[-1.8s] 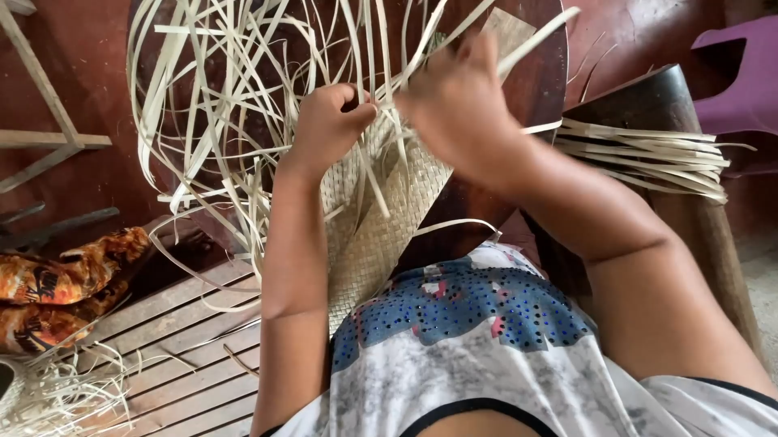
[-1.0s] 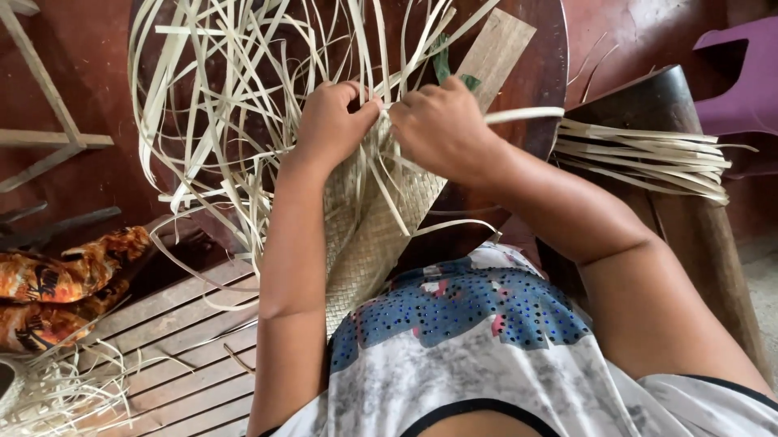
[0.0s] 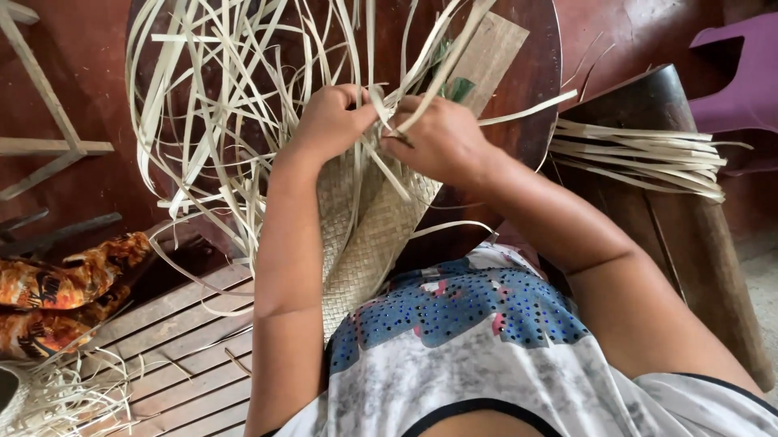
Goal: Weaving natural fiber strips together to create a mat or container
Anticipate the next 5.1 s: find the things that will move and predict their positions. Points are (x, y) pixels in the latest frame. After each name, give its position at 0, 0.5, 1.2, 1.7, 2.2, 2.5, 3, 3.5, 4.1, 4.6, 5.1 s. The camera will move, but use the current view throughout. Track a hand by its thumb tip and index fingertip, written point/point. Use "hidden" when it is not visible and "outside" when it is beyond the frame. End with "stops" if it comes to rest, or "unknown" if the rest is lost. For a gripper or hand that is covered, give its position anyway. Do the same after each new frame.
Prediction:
left hand: (377, 111)/(377, 125) (385, 115)/(372, 126) (383, 103)/(384, 117) (388, 115)/(381, 126) (388, 112)/(376, 125) (382, 116)/(373, 124) (391, 122)/(376, 127) (391, 115)/(387, 108) (402, 112)/(386, 127) (393, 119)/(396, 119) (395, 121)/(395, 114)
right hand: (382, 133)/(390, 136) (392, 140)/(404, 132) (405, 119)/(409, 125) (407, 148)/(415, 140) (412, 132)/(415, 134) (406, 136)/(408, 125) (400, 79)/(412, 99) (411, 91)/(404, 55) (388, 140)/(421, 145) (599, 199)/(561, 181) (427, 30)/(449, 41)

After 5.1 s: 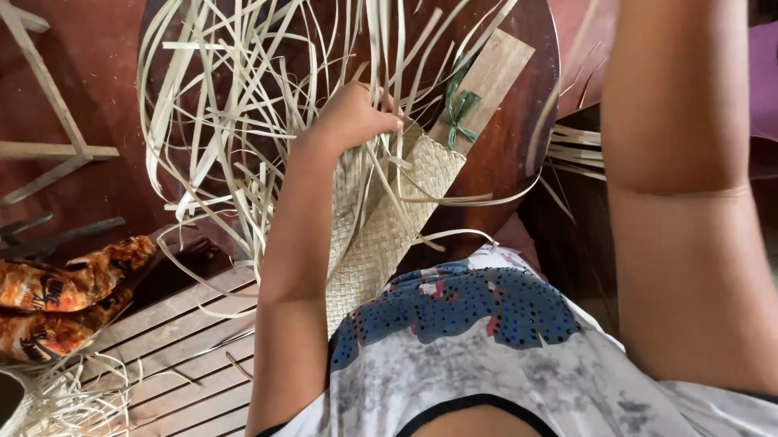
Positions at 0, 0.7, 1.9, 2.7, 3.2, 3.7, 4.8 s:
left hand: (399, 130)/(399, 123) (406, 123)/(404, 130) (392, 120)/(393, 107) (383, 111)/(387, 119) (386, 115)/(389, 110) unknown
right hand: (430, 45)/(451, 55) (413, 108)/(415, 111) (409, 115)/(399, 93) (424, 110)/(405, 88) (413, 105)/(400, 83) (405, 106)/(398, 91) (414, 126)/(406, 103)

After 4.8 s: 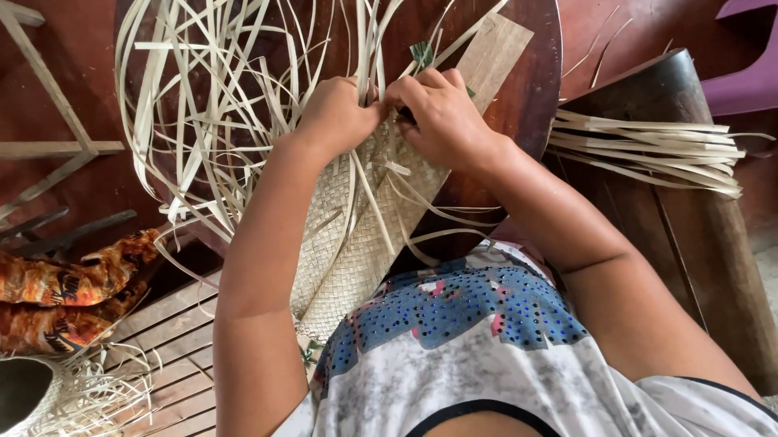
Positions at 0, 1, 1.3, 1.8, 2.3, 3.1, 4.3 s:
left hand: (392, 108)/(374, 126) (384, 117)/(376, 122) (387, 111)/(365, 128) (372, 116)/(354, 124) (386, 113)/(364, 130) (385, 119)/(363, 128) (350, 124)/(348, 130)

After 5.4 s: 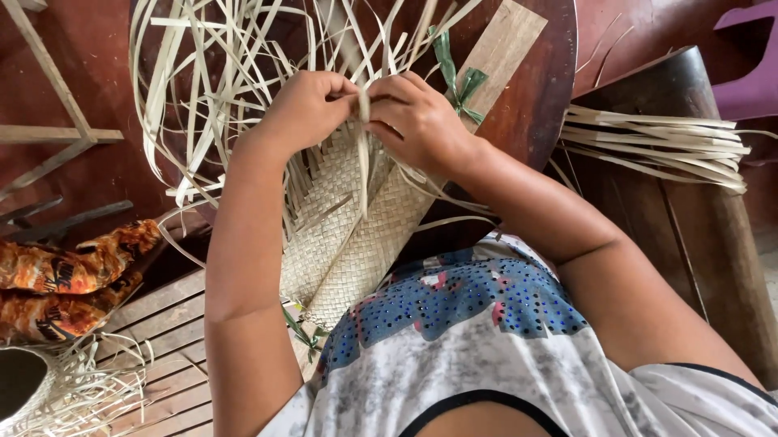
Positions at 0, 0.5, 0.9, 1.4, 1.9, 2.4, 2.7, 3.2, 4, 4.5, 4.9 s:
left hand: (357, 105)/(365, 115) (372, 96)/(370, 109) (363, 100)/(361, 121) (373, 96)/(372, 109) (376, 97)/(378, 107) (379, 97)/(383, 104) (382, 97)/(379, 109) (381, 97)/(375, 110) (388, 95)/(383, 105) (387, 95)/(379, 113) (390, 92)/(362, 98)
right hand: (367, 122)/(366, 118) (379, 111)/(379, 105) unknown

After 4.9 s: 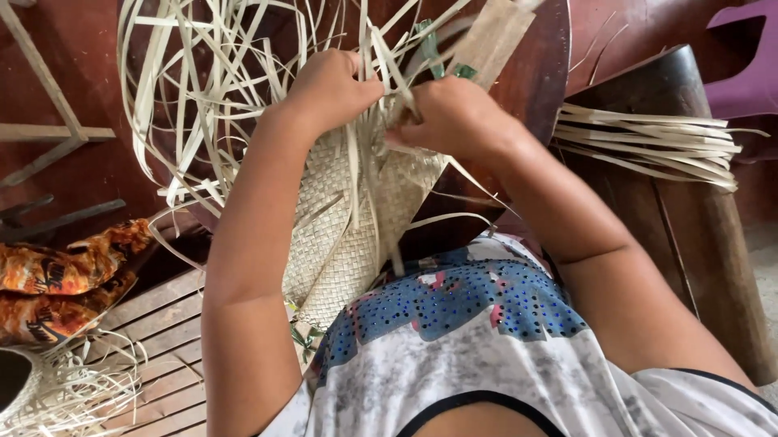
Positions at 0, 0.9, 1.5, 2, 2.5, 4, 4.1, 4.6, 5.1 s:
partly woven fiber mat with loose strip ends: (360, 204) (360, 203) (363, 201) (364, 199) (360, 203) (374, 194) (375, 196) (372, 200) (371, 191)
left hand: (380, 91)/(352, 98) (377, 90)/(349, 95) (377, 101)/(378, 106) (380, 94)/(383, 101) (376, 89)/(378, 104) (377, 96)/(366, 73) (373, 97)/(367, 82) (374, 108)/(374, 107) (373, 103)/(375, 98)
right hand: (392, 139)/(413, 146) (398, 116)/(415, 128) (390, 62)/(397, 77) (407, 29)/(381, 49) (400, 98)/(384, 96) unknown

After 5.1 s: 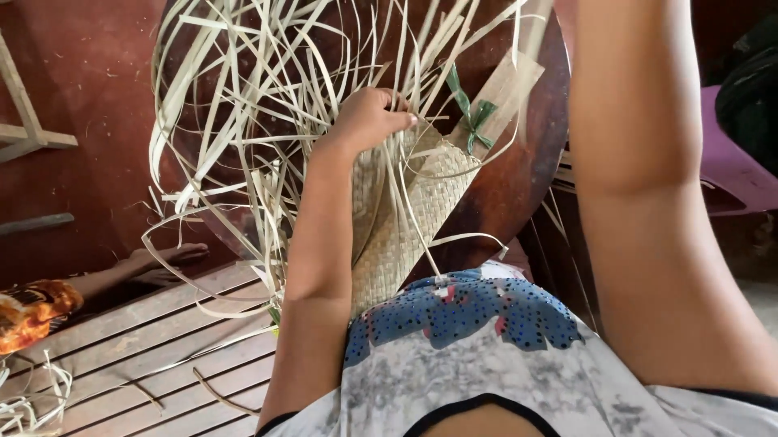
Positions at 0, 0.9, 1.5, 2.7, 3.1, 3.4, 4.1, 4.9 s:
left hand: (414, 128)/(412, 124) (418, 124)/(414, 132) (419, 126)/(415, 129) (422, 128)/(423, 122) (421, 130)/(419, 129) (417, 127)/(409, 113) (422, 112)/(423, 115) (408, 103)/(408, 107)
right hand: (445, 37)/(434, 45) (426, 112)/(434, 118) (398, 255)/(398, 260) (421, 112)/(433, 114) (422, 120)/(437, 126) (426, 115)/(438, 123) (424, 115)/(424, 120) (427, 114)/(427, 122)

